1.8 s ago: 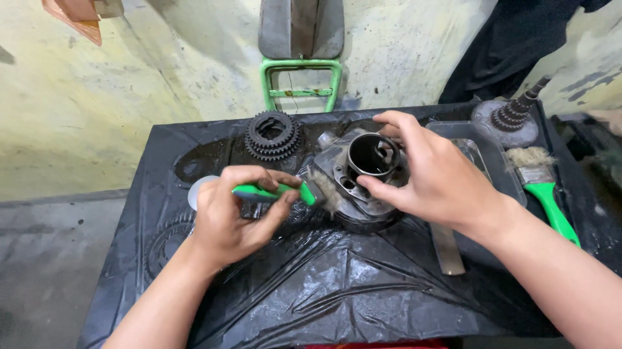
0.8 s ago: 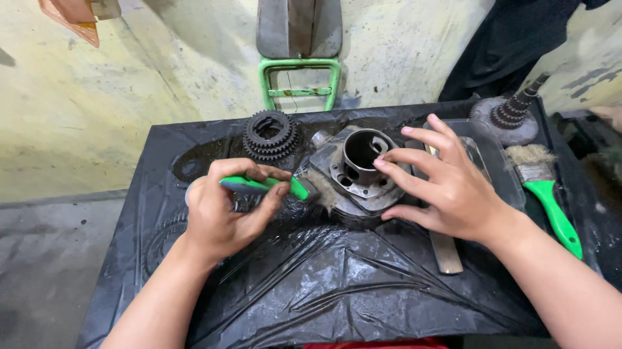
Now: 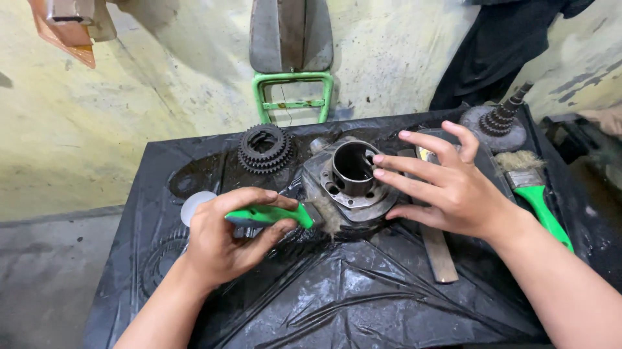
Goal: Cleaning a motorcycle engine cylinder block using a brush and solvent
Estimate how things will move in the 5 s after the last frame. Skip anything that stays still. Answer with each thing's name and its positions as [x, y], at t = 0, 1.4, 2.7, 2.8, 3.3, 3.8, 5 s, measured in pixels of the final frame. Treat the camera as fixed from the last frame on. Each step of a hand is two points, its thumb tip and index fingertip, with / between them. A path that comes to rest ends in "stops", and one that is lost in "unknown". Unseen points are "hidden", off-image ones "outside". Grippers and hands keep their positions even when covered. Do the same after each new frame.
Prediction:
green-handled paintbrush: [289, 215] [277, 195] [279, 195] [286, 207] [291, 216] [299, 228] [284, 200]
left hand: [291, 226]/[270, 194] [282, 207]/[257, 196] [284, 208]/[267, 201] [295, 224]/[274, 221] [304, 234]/[284, 231] [309, 245]/[286, 243] [286, 212]/[265, 197]
right hand: [384, 212]/[377, 176] [389, 193]/[375, 170] [389, 198]/[375, 171] stops

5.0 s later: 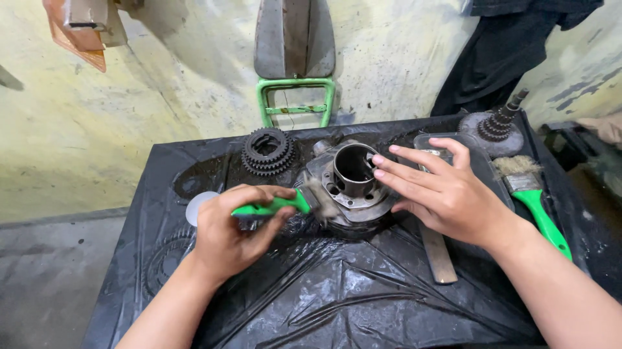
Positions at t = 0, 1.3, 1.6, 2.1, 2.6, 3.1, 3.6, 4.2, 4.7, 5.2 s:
green-handled paintbrush: [288, 203] [296, 221] [284, 200] [284, 202] [287, 204] [293, 216] [288, 209] [295, 221] [296, 220] [292, 211]
left hand: [290, 214]/[269, 199] [310, 241]/[295, 239] [292, 211]/[273, 211] [289, 213]/[266, 196] [291, 215]/[263, 196] [296, 227]/[270, 209] [292, 236]/[297, 222] [308, 241]/[294, 235] [307, 239]/[289, 233] [301, 231]/[290, 224]

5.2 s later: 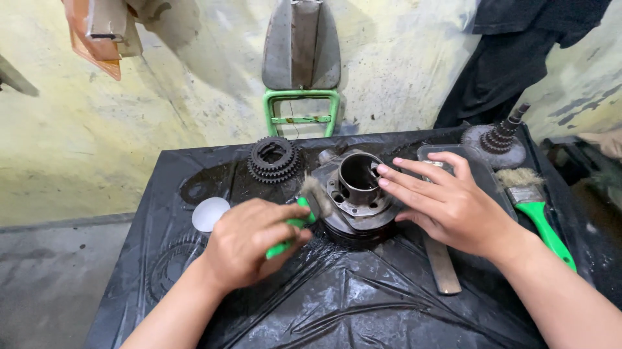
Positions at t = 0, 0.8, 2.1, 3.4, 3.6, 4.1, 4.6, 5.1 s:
green-handled paintbrush: [298, 217] [314, 250] [280, 200] [275, 189] [274, 184] [281, 199] [287, 220] [300, 237]
left hand: [307, 237]/[297, 231] [328, 270]/[300, 271] [285, 207]/[262, 199] [263, 184]/[248, 172] [266, 181]/[246, 170] [282, 201]/[257, 187] [290, 225]/[270, 216] [305, 242]/[279, 236]

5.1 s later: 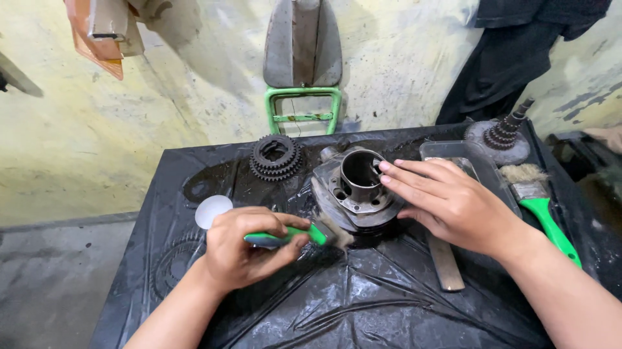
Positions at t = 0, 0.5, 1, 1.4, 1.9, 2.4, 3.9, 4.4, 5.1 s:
green-handled paintbrush: [302, 235] [316, 242] [304, 234] [292, 208] [287, 208] [288, 205] [292, 204] [295, 212] [291, 210]
left hand: [307, 240]/[281, 234] [322, 255]/[298, 245] [309, 241]/[288, 234] [290, 211]/[264, 199] [290, 215]/[270, 202] [288, 211]/[263, 197] [288, 208]/[263, 190] [291, 216]/[268, 196] [286, 214]/[267, 188]

